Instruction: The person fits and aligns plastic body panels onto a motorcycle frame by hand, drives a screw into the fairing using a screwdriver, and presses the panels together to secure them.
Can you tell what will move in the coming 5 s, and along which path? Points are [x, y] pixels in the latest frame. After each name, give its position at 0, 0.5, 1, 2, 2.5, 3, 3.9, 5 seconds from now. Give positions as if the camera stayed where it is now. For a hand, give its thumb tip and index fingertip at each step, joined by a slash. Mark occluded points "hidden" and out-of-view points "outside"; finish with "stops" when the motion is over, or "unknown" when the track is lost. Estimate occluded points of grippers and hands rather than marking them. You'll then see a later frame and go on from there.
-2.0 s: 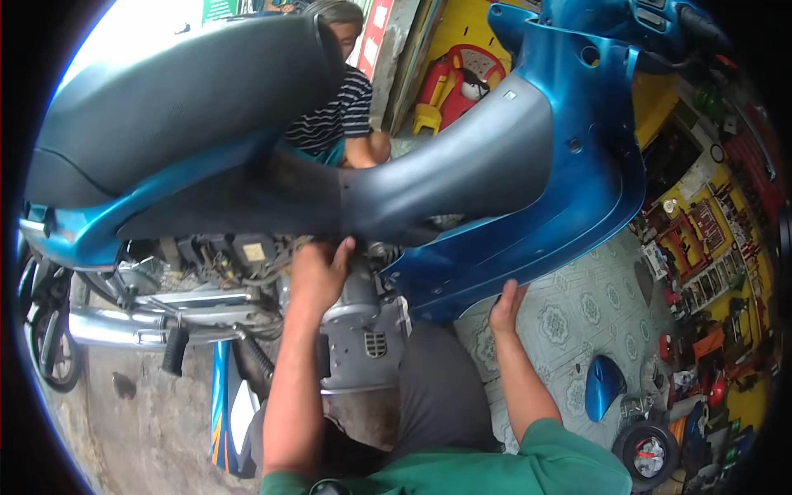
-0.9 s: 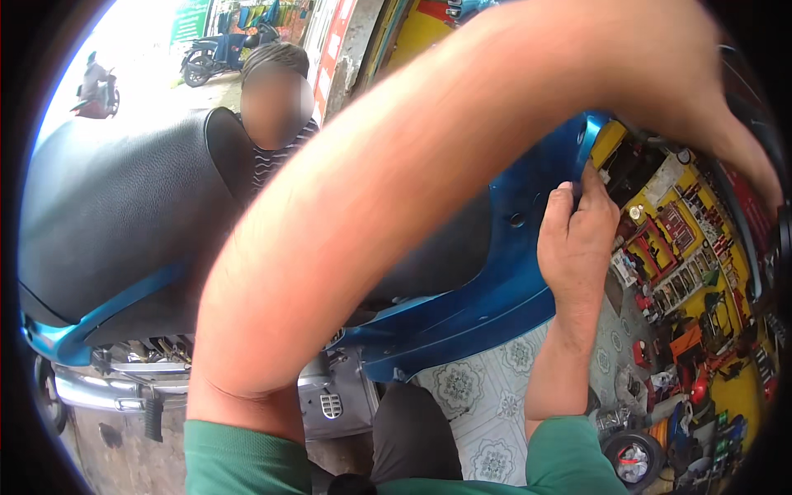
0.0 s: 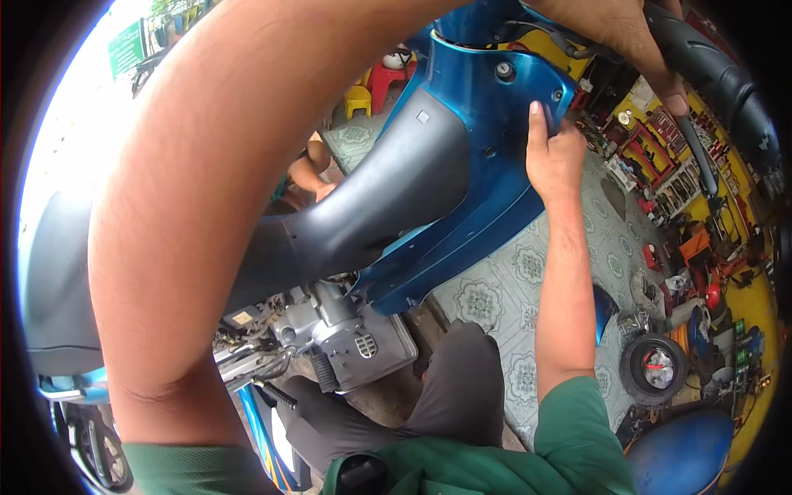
blue leg shield fairing with gray center cover: [458, 179] [461, 182] [477, 174] [473, 172] [445, 190] [441, 195] stops
handlebar with blue cowl and black grips: [507, 15] [511, 21] outside stops
left hand: [661, 92]/[646, 42] [649, 97]/[633, 44] [486, 163]/[421, 101] [432, 206]/[377, 147] [365, 257]/[312, 212] [398, 388]/[373, 355] [142, 347]/[152, 337] [137, 342]/[131, 326]
right hand: [530, 101]/[531, 112] [526, 90]/[529, 105] [657, 196]/[677, 171] [469, 326]/[518, 110] [291, 207]/[289, 179] [250, 347]/[218, 290] [279, 323]/[269, 309] [282, 340]/[269, 327]

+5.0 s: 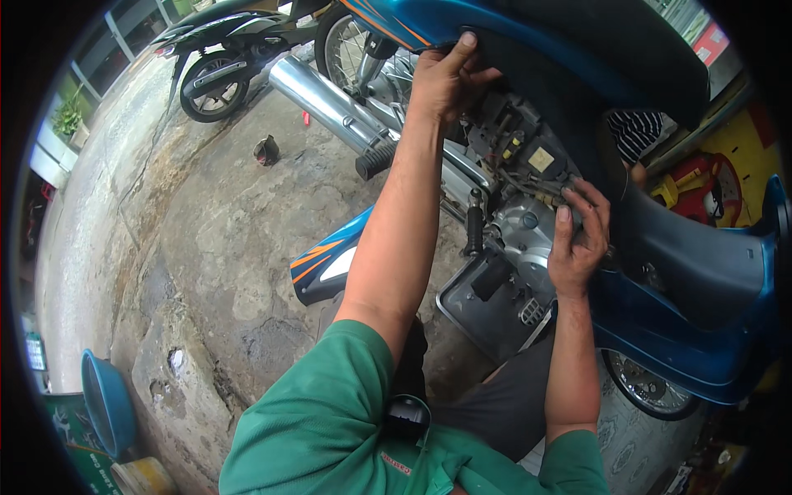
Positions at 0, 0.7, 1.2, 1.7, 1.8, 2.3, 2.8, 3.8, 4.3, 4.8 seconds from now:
left hand: [468, 33]/[471, 28] [492, 41]/[494, 33] [476, 30]/[477, 23] [478, 50]/[481, 35] [480, 55]/[481, 41] [504, 75]/[502, 72] [506, 94]/[508, 89] [506, 68]/[508, 89] [524, 57]/[515, 60] [428, 34]/[447, 38]
right hand: [563, 211]/[565, 191] [540, 208]/[540, 195] [536, 223]/[537, 209] [536, 209]/[542, 189] [547, 178]/[560, 152] unknown

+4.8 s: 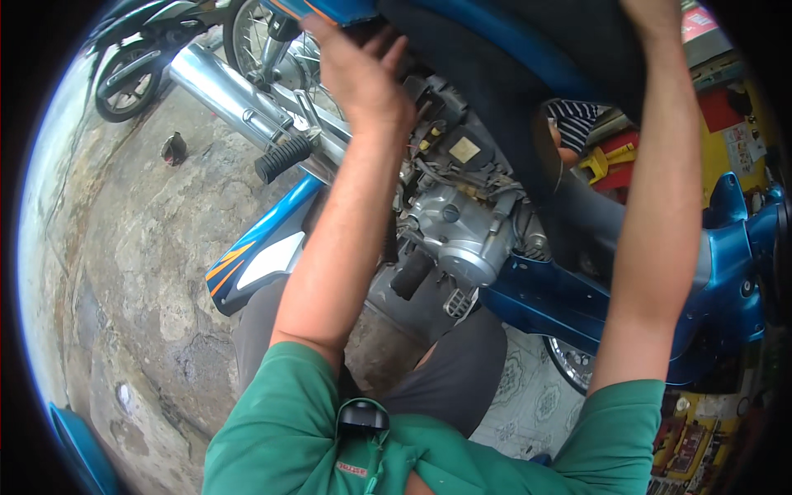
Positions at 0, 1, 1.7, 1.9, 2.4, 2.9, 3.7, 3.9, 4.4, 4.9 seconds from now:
left hand: [339, 13]/[365, 16] [307, 349]/[276, 313] [372, 428]/[329, 440] [618, 432]/[601, 426] [623, 415]/[603, 421] [676, 345]/[662, 345] [639, 356]/[627, 372] [667, 285]/[656, 293] [675, 274]/[667, 288] [665, 206]/[657, 218]

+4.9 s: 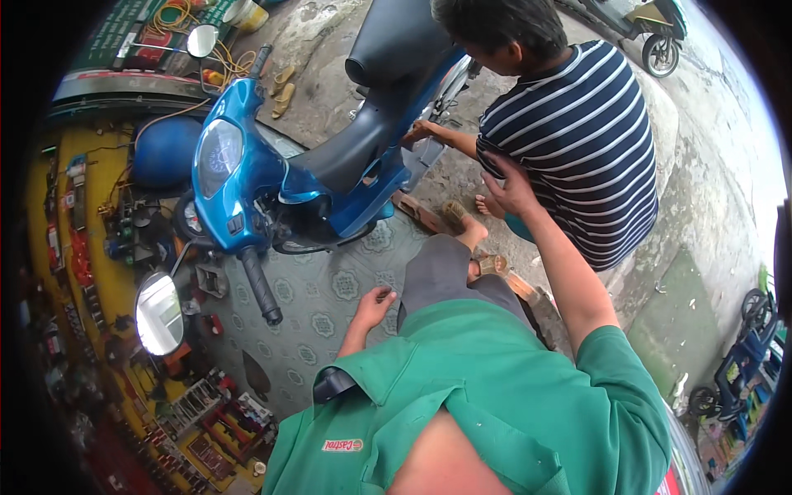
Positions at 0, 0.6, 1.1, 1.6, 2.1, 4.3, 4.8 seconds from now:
blue side cover with orange stripes: [427, 99] [427, 99] [427, 99] [418, 77] [423, 71] hidden hidden
left hand: [393, 294]/[389, 289] [411, 175]/[402, 175] [405, 85]/[375, 75] [408, 71]/[376, 65] [417, 62]/[376, 71] [393, 130]/[361, 135] [383, 140]/[362, 149]
right hand: [485, 176]/[485, 156] [523, 123]/[520, 106] [460, 67]/[478, 49] [439, 54]/[478, 41] [450, 46]/[482, 36] unknown

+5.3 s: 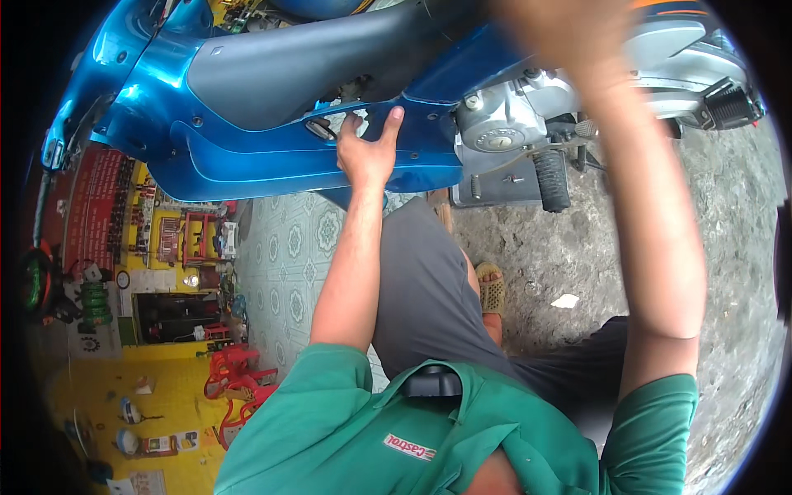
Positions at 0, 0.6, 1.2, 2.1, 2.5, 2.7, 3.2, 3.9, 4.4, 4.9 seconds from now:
blue leg shield fairing with gray center cover: [260, 130] [255, 139] [262, 138] [254, 137] [261, 136] [261, 136] [260, 140] [252, 146] stops
left hand: [396, 115]/[361, 120] [407, 110]/[376, 132] [406, 103]/[379, 133] [400, 122]/[386, 129] [410, 123]/[392, 123] [410, 125]/[392, 122] [404, 126]/[392, 124] [399, 151]/[403, 138] [393, 163]/[404, 129] [390, 162]/[400, 125]

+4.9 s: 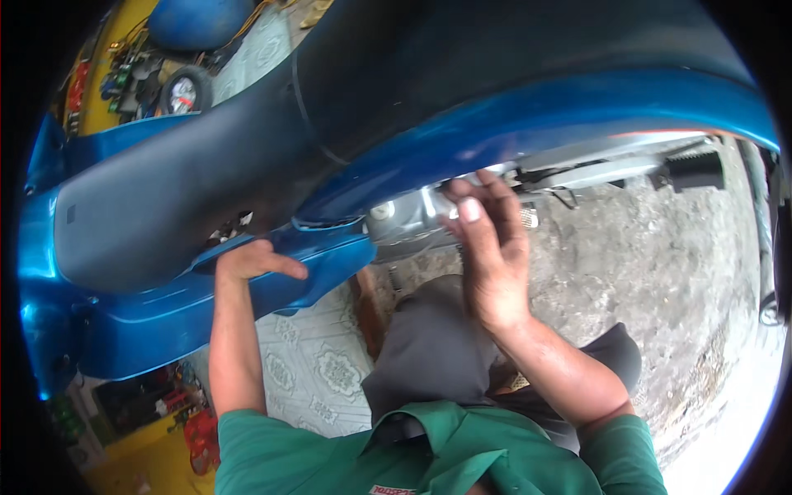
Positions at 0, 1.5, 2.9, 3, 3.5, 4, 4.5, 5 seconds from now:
blue side cover with orange stripes: [526, 126] [466, 132] [441, 164] [442, 160] [445, 150] [450, 157] [438, 163] [442, 164]
left hand: [300, 276]/[297, 211] [272, 230]/[281, 247] [299, 288]/[286, 247] [303, 291]/[286, 251] [314, 275]/[293, 233] [316, 291]/[289, 245] [305, 298]/[281, 260] [306, 295]/[288, 248]
right hand: [463, 206]/[489, 169] [415, 182]/[431, 164] [424, 201]/[438, 167] [423, 200]/[438, 165] [403, 197]/[432, 175] [405, 205]/[431, 194] [405, 213]/[430, 203] [415, 212]/[437, 210]

